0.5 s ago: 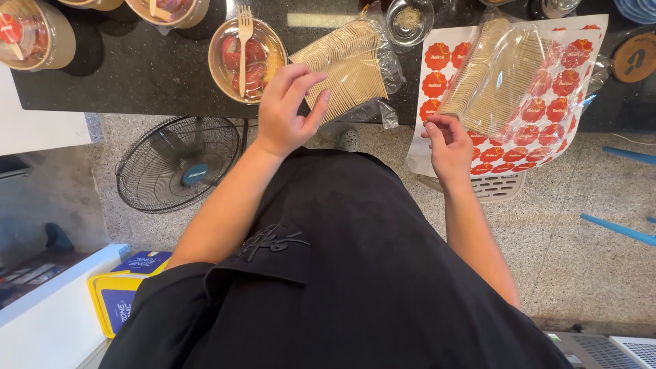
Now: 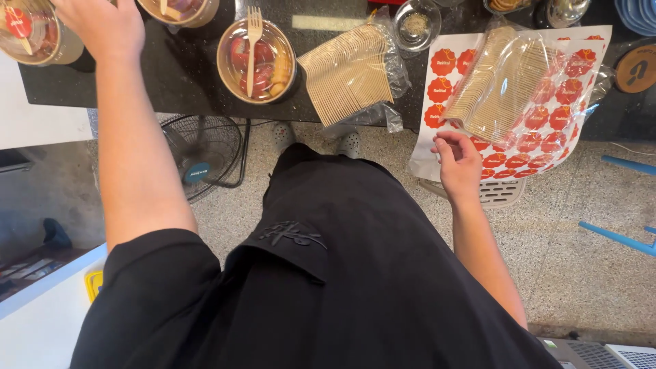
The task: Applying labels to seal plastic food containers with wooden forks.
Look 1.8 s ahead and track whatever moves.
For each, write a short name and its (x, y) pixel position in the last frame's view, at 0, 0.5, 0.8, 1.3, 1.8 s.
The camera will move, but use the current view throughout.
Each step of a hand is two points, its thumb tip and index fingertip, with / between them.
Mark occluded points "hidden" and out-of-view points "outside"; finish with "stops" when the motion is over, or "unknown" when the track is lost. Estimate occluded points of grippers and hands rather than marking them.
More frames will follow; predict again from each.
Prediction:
left hand: outside outside outside (136, 10)/outside (140, 8)/outside
right hand: (439, 141)/(439, 135) (408, 139)/(408, 133) (373, 131)/(375, 124) (324, 125)/(328, 119) (288, 126)/(294, 118)

